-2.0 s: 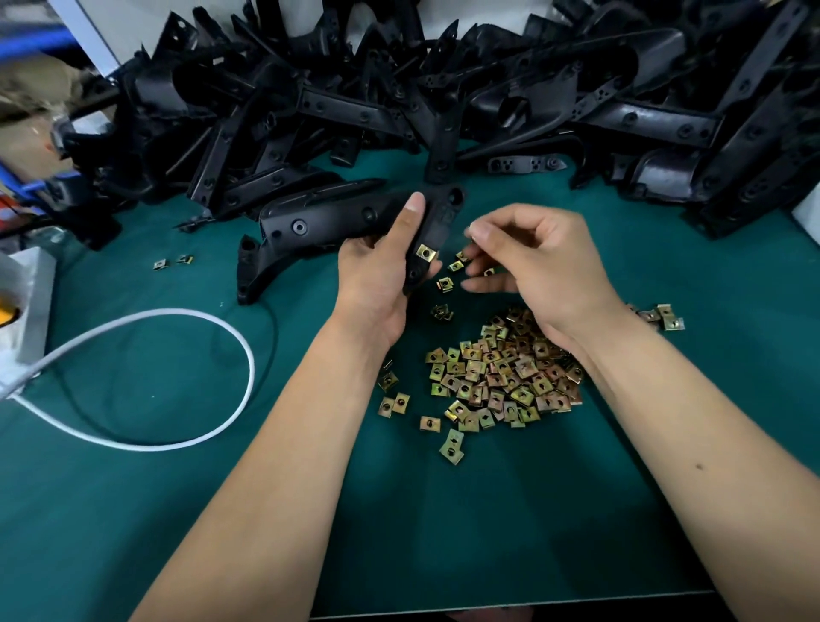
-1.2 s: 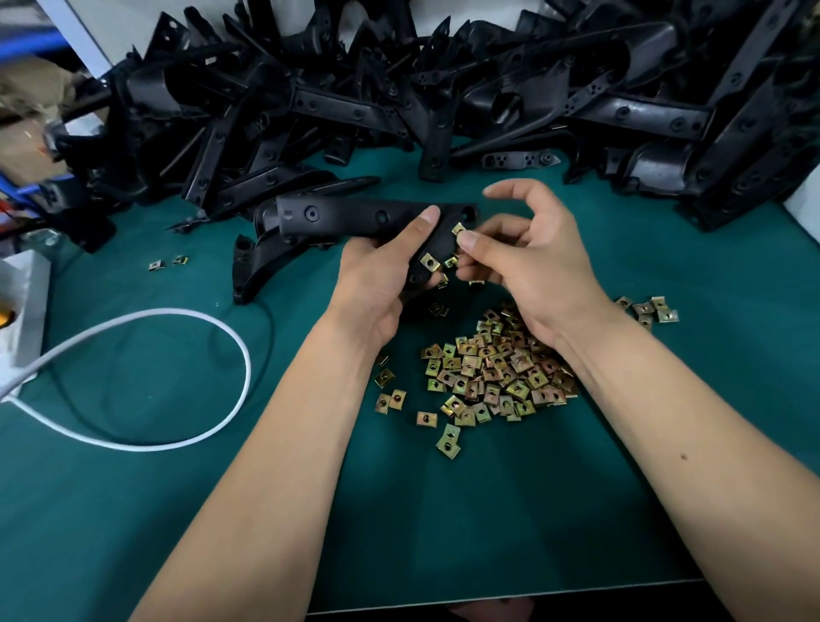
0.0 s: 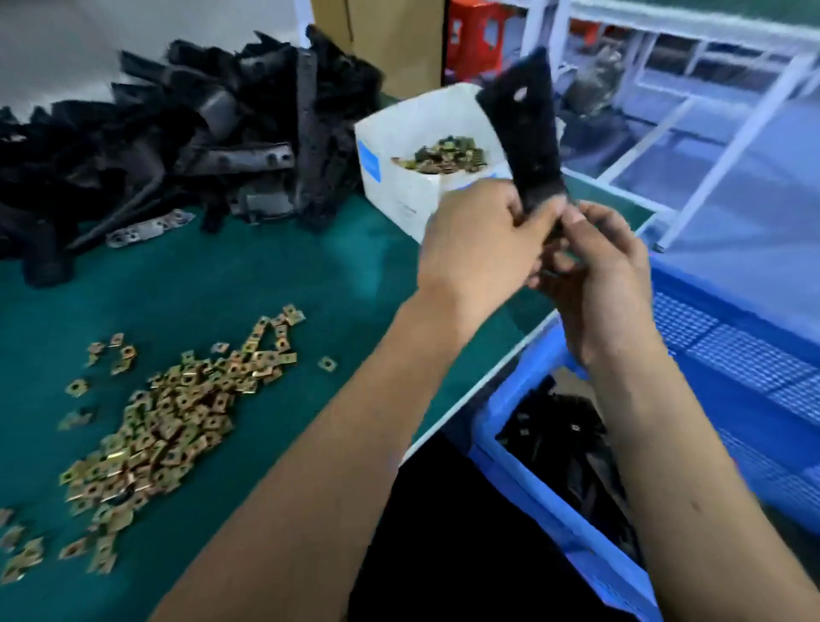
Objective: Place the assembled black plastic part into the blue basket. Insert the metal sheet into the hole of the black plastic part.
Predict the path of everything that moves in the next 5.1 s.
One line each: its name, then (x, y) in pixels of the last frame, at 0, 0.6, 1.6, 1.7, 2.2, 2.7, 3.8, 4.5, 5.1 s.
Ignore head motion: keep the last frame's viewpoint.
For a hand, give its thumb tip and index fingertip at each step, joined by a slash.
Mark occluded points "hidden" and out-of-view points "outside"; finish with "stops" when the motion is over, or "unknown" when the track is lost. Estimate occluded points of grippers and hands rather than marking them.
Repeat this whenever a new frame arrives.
black plastic bracket: (532, 147) (590, 431) hidden hidden hidden hidden hidden hidden hidden
brass metal clip: (16, 566) (16, 566) (16, 566) (16, 566) (16, 566) (14, 567) (5, 373) outside outside
brass metal clip: (6, 567) (6, 567) (6, 567) (6, 567) (6, 567) (6, 567) (6, 567) (6, 567) outside
left hand: (560, 192)/(507, 243) (573, 409)/(547, 424) outside outside outside outside outside outside outside
right hand: (560, 215)/(560, 217) (604, 440)/(603, 463) (67, 405)/(58, 405) outside outside outside (1, 369)/(8, 336) outside outside/(4, 547)

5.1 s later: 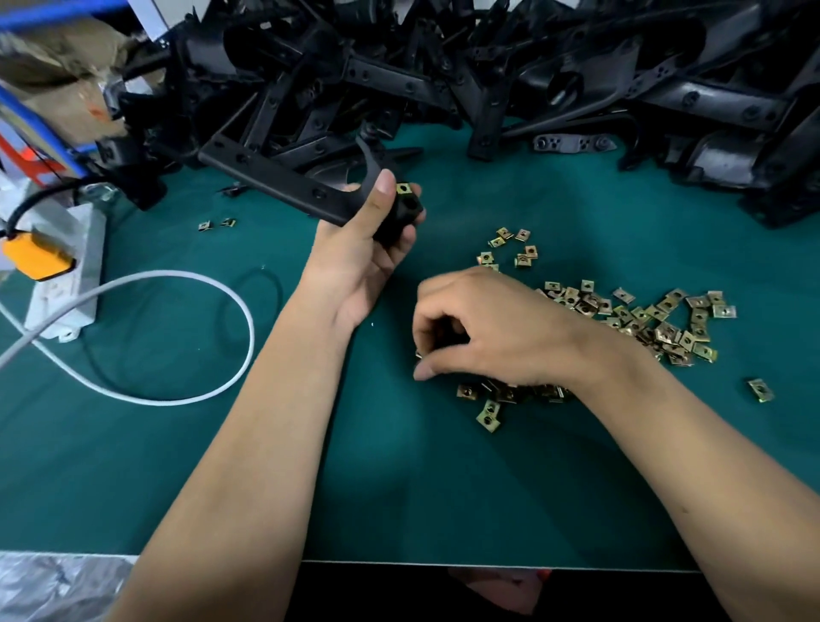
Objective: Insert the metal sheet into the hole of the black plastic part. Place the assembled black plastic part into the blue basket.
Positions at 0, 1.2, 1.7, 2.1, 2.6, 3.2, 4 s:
black plastic bracket: (340, 205) (408, 223) (422, 230) (427, 225) (784, 158) outside hidden
brass metal clip: (404, 189) (465, 256) (472, 265) (482, 256) hidden hidden hidden
brass metal clip: (419, 355) (485, 207) (487, 223) hidden hidden hidden hidden
left hand: (391, 175)/(399, 185) (469, 241)/(468, 236) (477, 248)/(483, 257) (487, 238)/(488, 247) outside/(793, 203) outside outside
right hand: (411, 372)/(429, 355) (487, 212)/(492, 212) (488, 226)/(496, 194) (489, 209)/(499, 199) outside outside unknown

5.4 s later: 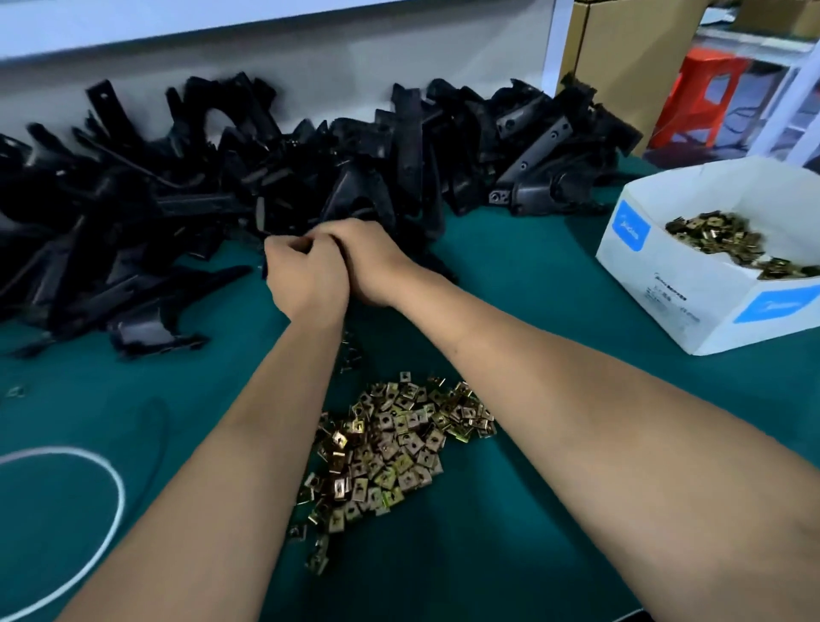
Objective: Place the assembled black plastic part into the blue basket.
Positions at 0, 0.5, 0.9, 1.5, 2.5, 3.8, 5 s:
black plastic bracket: (352, 203) (282, 203) (281, 208) (208, 262) (202, 338) (200, 354) (159, 351)
brass metal clip: hidden hidden hidden (309, 419) (293, 437) (271, 358) (233, 349)
left hand: (312, 241)/(304, 242) (248, 230)/(251, 208) (304, 241)/(236, 190) (232, 251)/(224, 283) (192, 291)/(222, 320) (219, 299)/(286, 308) (184, 291)/(227, 308)
right hand: (332, 252)/(324, 261) (329, 177)/(335, 151) (320, 167)/(315, 172) (314, 241)/(321, 240) (290, 433)/(292, 420) (282, 364)/(278, 351) (300, 441)/(301, 430)

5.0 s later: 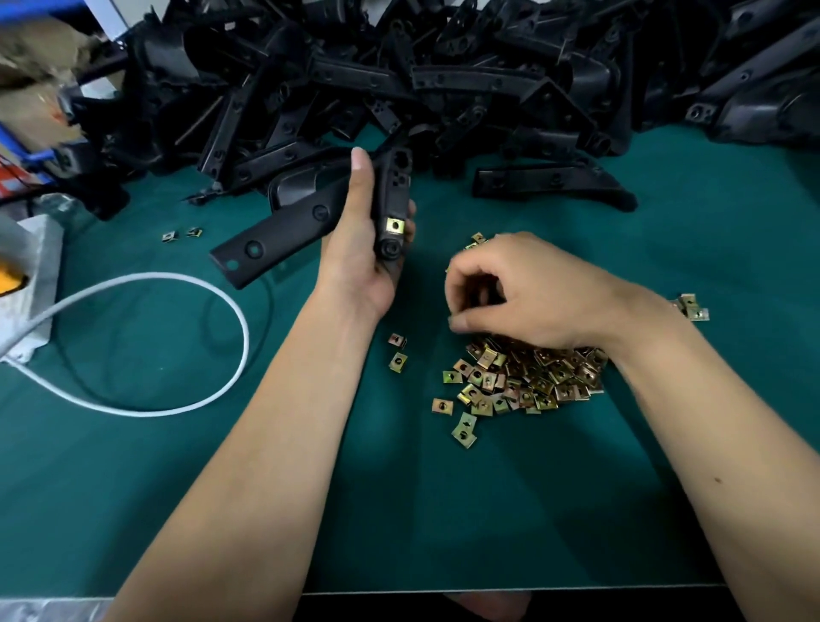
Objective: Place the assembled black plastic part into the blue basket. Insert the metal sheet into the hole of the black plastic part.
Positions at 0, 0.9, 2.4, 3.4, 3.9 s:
black plastic bracket: (331, 212) (380, 210) outside hidden hidden
brass metal clip: (395, 226) (438, 247) hidden hidden hidden
left hand: (366, 153)/(395, 182) (430, 169)/(464, 202) outside outside (790, 203)/(786, 197)
right hand: (451, 326)/(458, 315) (470, 219)/(469, 207) outside outside (806, 248)/(799, 206)

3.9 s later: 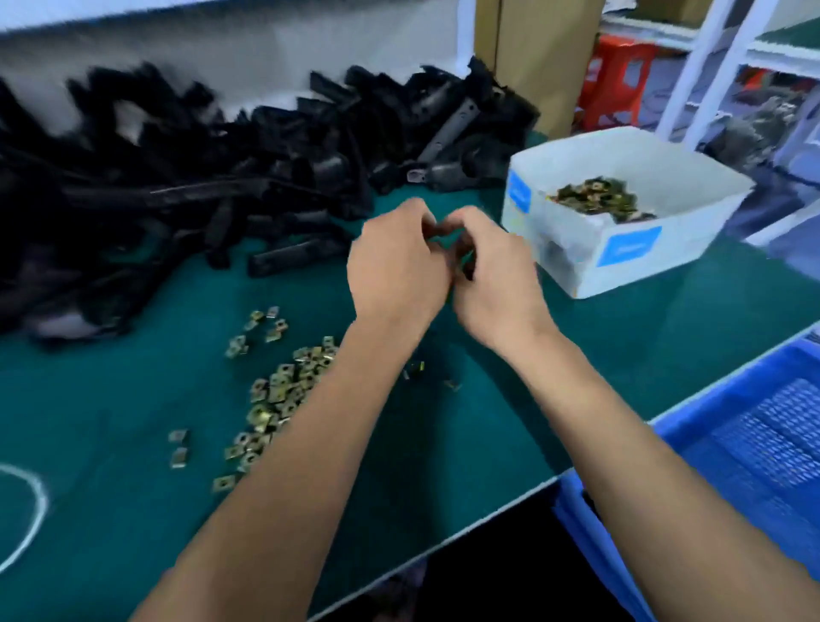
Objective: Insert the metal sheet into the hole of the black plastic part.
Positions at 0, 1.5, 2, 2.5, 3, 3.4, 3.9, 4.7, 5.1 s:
black plastic bracket: hidden (169, 168) (231, 346) (219, 344) (200, 329) (203, 323) (205, 329) (107, 339) (118, 348)
brass metal clip: hidden hidden hidden (265, 290) (245, 300) (245, 305) (254, 316) (111, 275) (123, 277)
brass metal clip: (179, 458) (179, 458) (179, 458) (179, 458) (179, 458) (179, 458) (179, 458) (179, 458) (181, 437)
left hand: (429, 241)/(432, 237) (139, 194)/(136, 207) (219, 337)/(229, 298) (205, 350)/(219, 282) (220, 323)/(208, 269) (228, 321)/(203, 262) (234, 329)/(211, 266) (113, 291)/(107, 288) (120, 292)/(121, 287)
right hand: (453, 267)/(438, 241) (256, 210)/(280, 206) (282, 330)/(285, 323) (263, 281)/(262, 287) (255, 301)/(246, 295) (254, 308)/(247, 302) (264, 317)/(257, 287) (168, 396)/(186, 387) (175, 449)/(171, 438)

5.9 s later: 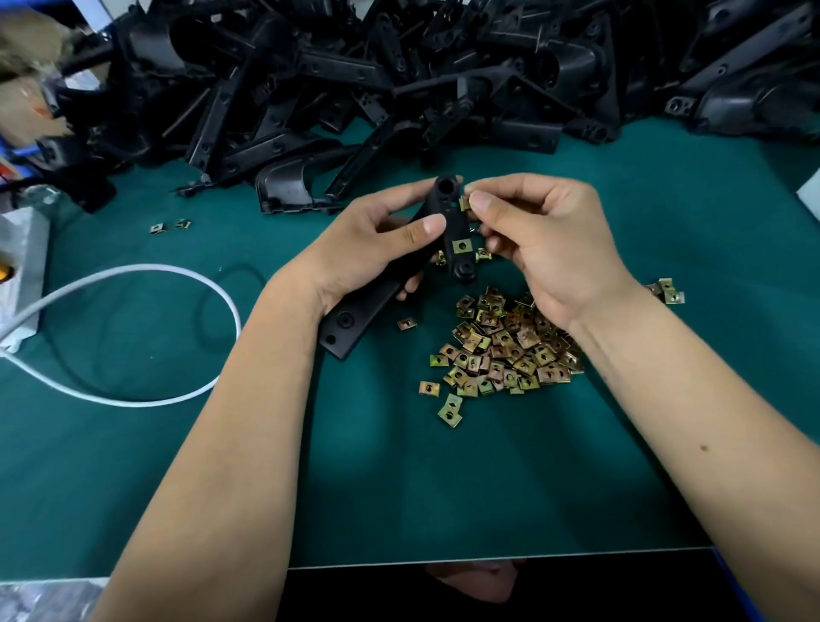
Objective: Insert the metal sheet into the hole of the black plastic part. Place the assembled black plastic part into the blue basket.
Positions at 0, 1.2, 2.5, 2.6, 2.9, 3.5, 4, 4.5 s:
black plastic bracket: (407, 263) (423, 250) outside outside outside hidden hidden hidden
black plastic bracket: hidden hidden hidden hidden hidden hidden (566, 56) (436, 58)
brass metal clip: (464, 203) (451, 183) hidden hidden hidden hidden hidden hidden
left hand: (442, 222)/(453, 185) (453, 200)/(441, 205) outside outside outside outside (392, 170)/(404, 182) (377, 173)/(393, 179)
right hand: (474, 207)/(469, 197) (460, 209)/(468, 219) outside outside outside outside (490, 151)/(454, 69) (451, 67)/(442, 34)

